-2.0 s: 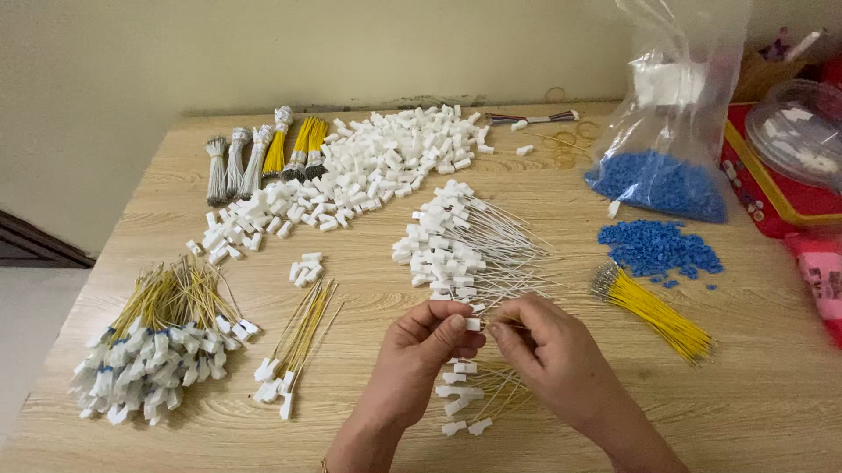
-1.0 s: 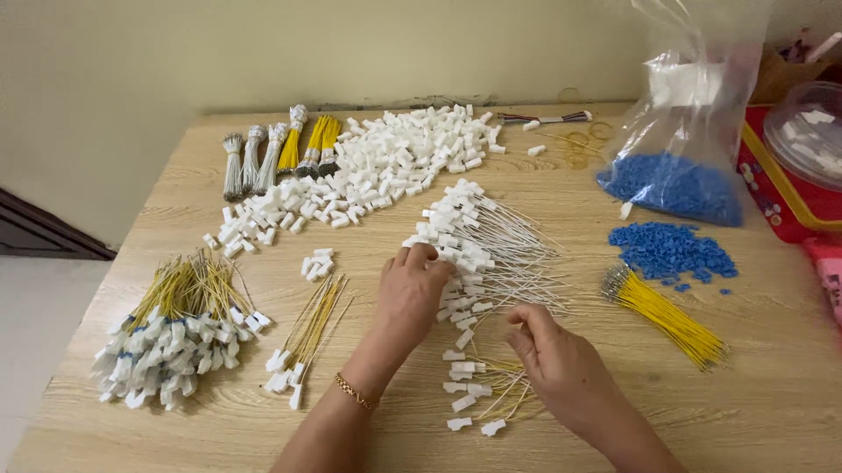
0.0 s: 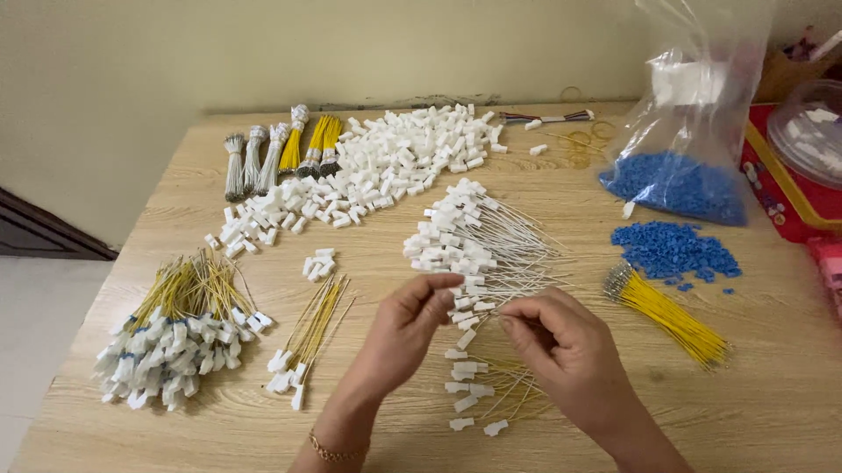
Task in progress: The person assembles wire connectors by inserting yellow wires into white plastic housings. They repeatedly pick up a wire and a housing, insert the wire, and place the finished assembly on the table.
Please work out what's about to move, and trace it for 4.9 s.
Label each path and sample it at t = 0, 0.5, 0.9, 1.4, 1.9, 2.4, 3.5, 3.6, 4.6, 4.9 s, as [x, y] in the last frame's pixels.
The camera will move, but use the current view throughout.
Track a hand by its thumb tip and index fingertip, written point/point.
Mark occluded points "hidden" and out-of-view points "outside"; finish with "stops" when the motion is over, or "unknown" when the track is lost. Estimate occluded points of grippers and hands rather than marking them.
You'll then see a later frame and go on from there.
white connector housing with wire: [454, 290] [472, 317] [478, 320] [479, 318] [484, 321] [486, 323] [479, 334] [479, 334] [485, 342] [478, 358]
single yellow wire: [524, 321] [515, 317] [514, 323] [516, 323] [516, 327] [517, 331] [521, 334] [521, 334] [514, 341] [530, 364]
left hand: [450, 295]/[463, 284] [455, 305]/[479, 307] [463, 308]/[487, 313] [466, 306]/[488, 310] [471, 311]/[492, 314] [478, 323]/[494, 322] [468, 332]/[484, 328] [468, 332]/[485, 328] [477, 343]/[491, 341] [481, 367]/[481, 349]
right hand: [508, 327]/[507, 314] [504, 324]/[504, 313] [500, 329]/[499, 316] [507, 329]/[508, 322] [507, 332]/[508, 326] [504, 340]/[508, 333] [511, 333]/[515, 332] [513, 332]/[517, 332] [499, 344]/[507, 346] [620, 282]/[635, 268]

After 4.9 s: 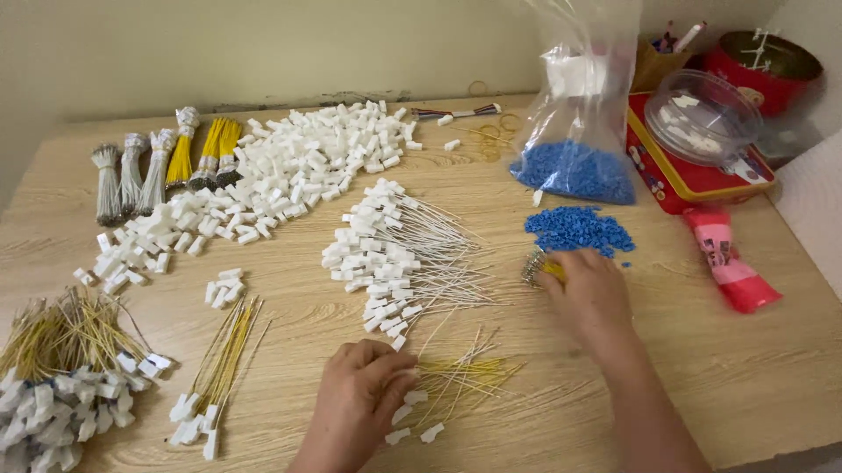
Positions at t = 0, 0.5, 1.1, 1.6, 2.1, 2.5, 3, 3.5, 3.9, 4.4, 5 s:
white connector housing with wire: hidden hidden hidden hidden [406, 308] [413, 319] [416, 320] [420, 326] [424, 326] [427, 324] [406, 375]
small bunch of yellow wires: hidden [577, 256] [567, 266] [489, 296] [473, 303] [466, 310] [465, 314] [463, 315] [454, 316] [458, 314] [456, 340]
left hand: [412, 378]/[411, 359] [380, 321]/[377, 305] [414, 277]/[410, 262] [411, 277]/[409, 267] [403, 311]/[409, 302] [405, 325]/[414, 310] [406, 323]/[417, 310] [411, 328]/[421, 316] [416, 328]/[425, 319] [415, 325]/[422, 319] [402, 287]/[401, 277]
right hand: [534, 275]/[546, 260] [576, 256]/[581, 252] [547, 269]/[548, 260] [462, 306]/[455, 288] [452, 314]/[447, 300] [443, 319]/[440, 310] [441, 323]/[441, 313] [442, 323]/[439, 319] [436, 324]/[444, 325] [442, 323]/[444, 325] [433, 347]/[448, 349]

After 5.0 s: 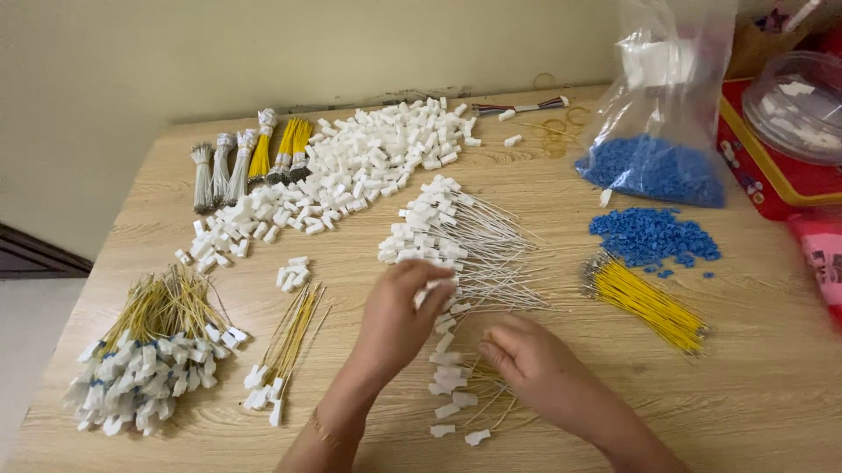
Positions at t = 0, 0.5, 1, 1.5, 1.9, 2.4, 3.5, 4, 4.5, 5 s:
white connector housing with wire: hidden hidden [453, 306] [457, 317] [461, 327] [457, 329] [459, 328] [456, 335] [446, 380] [446, 380]
small bunch of yellow wires: [507, 344] [528, 295] [521, 311] [503, 325] [496, 328] [500, 329] [494, 330] [490, 337] [549, 311] [530, 309]
left hand: [453, 288]/[452, 277] [454, 260]/[456, 251] [461, 315]/[463, 295] [448, 317]/[463, 307] [446, 314]/[472, 321] [439, 307]/[469, 324] [446, 311]/[471, 321] [451, 337]/[459, 341] [419, 286]/[422, 271] [406, 290]/[407, 279]
right hand: [482, 349]/[498, 352] [517, 307]/[513, 299] [499, 321]/[495, 309] [488, 336]/[492, 322] [489, 338]/[490, 325] [488, 341]/[495, 331] [480, 340]/[485, 333] [484, 339]/[483, 342] [533, 315]/[531, 307] [506, 318]/[505, 310]

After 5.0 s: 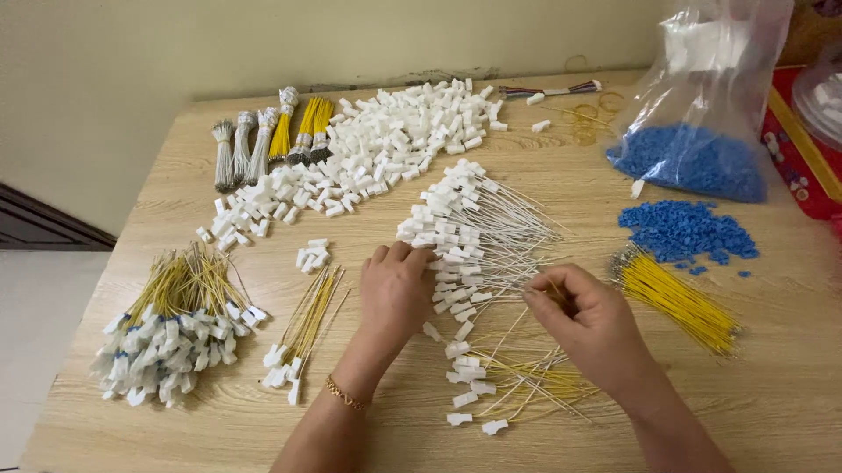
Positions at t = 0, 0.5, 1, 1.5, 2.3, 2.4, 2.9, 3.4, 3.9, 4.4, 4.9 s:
white connector housing with wire: hidden [434, 274] [463, 295] [475, 308] [476, 313] [475, 318] [476, 347] [476, 347] [476, 347] hidden hidden
white connector housing with wire: hidden hidden hidden hidden hidden hidden hidden [378, 290] [417, 281] [467, 316] [466, 312]
small bunch of yellow wires: [556, 294] [521, 300] [519, 302] [517, 310] [512, 311] [513, 317] [519, 319] [520, 310] [514, 312] [509, 316] [505, 318]
left hand: [427, 271]/[429, 259] [441, 279]/[438, 265] [469, 308]/[465, 291] [477, 321]/[474, 305] [474, 326]/[475, 312] [464, 318]/[474, 301] [415, 289]/[429, 284] [383, 300]/[387, 291] [425, 292]/[426, 278] [454, 314]/[463, 302] [453, 311]/[460, 303]
right hand: [531, 303]/[530, 294] [498, 308]/[495, 298] [503, 304]/[504, 290] [498, 318]/[501, 303] [495, 316]/[503, 315] [494, 323]/[502, 323] [505, 323]/[502, 312] [498, 320]/[497, 311] [493, 321]/[491, 313] [494, 326]/[496, 312] [497, 329]/[497, 319]

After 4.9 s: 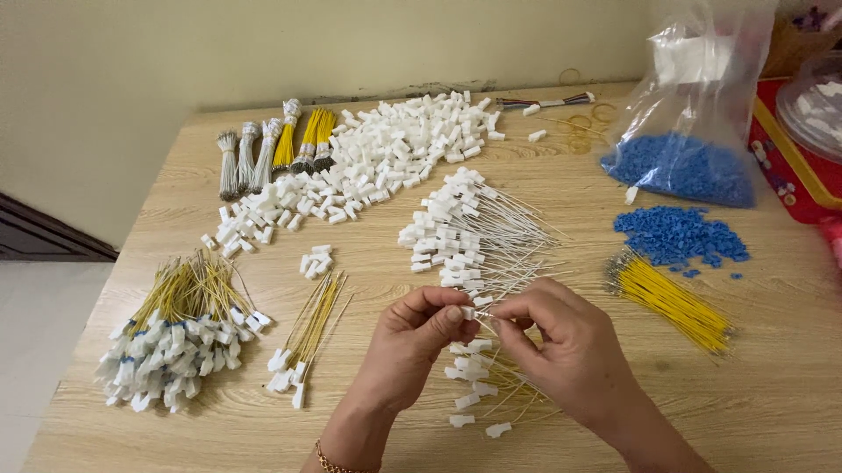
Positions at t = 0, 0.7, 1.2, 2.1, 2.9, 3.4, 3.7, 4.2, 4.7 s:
white connector housing with wire: [468, 313] [482, 314] [488, 319] [462, 340] hidden hidden hidden hidden hidden
bunch of white connectors with yellow and white wires: [492, 385] [492, 385] [492, 385] [492, 385] [490, 375] [494, 377] [489, 377] [502, 383] [520, 395]
left hand: [456, 311]/[463, 304] [472, 312]/[476, 305] [476, 318]/[479, 313] [429, 345]/[441, 322] [465, 398]/[470, 377] [453, 384]/[448, 357] [483, 431]/[457, 339] [492, 437]/[465, 359] [503, 400]/[504, 372]
right hand: [499, 328]/[499, 318] [502, 327]/[505, 320] [497, 323]/[502, 316] [499, 389]/[496, 335] [510, 355]/[509, 335] [504, 370]/[492, 327] [504, 387]/[496, 327] [525, 408]/[514, 367] [544, 403]/[534, 375]

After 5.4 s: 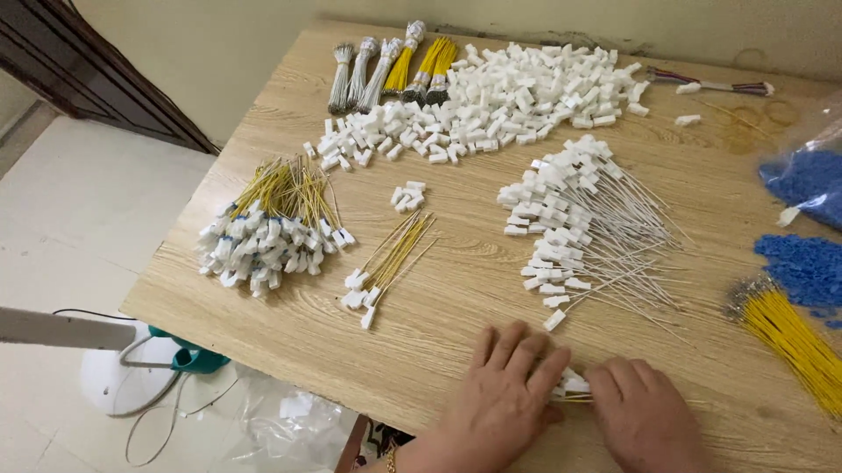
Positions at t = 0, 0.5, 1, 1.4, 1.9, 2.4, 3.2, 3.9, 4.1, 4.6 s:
white connector housing with wire: hidden hidden hidden hidden hidden hidden hidden [544, 271] [553, 274] [546, 293]
bunch of white connectors with yellow and white wires: [581, 390] [479, 369] [379, 306] [365, 274] [371, 279] [381, 288] [419, 305] stops
small cluster of white plastic housings: [408, 196] [408, 196] [399, 193] [395, 156] [442, 128] hidden hidden hidden hidden hidden
small bunch of yellow wires: hidden hidden hidden hidden hidden hidden [776, 304] outside outside [627, 300]
left hand: [560, 420]/[564, 348] [467, 373]/[482, 333] [394, 323]/[378, 290] [409, 302]/[391, 264] [397, 298]/[395, 257] [396, 287]/[396, 244] [531, 312]/[541, 273] [538, 277]/[541, 261] [547, 285]/[545, 270] [545, 298]/[546, 278]
right hand: [600, 402]/[588, 368] [494, 371]/[489, 347] [405, 217]/[401, 208] [381, 204]/[389, 201] [425, 154]/[427, 146] [603, 296]/[599, 273] [778, 304]/[801, 292] outside [822, 274]/[813, 266] [611, 312]/[608, 292]

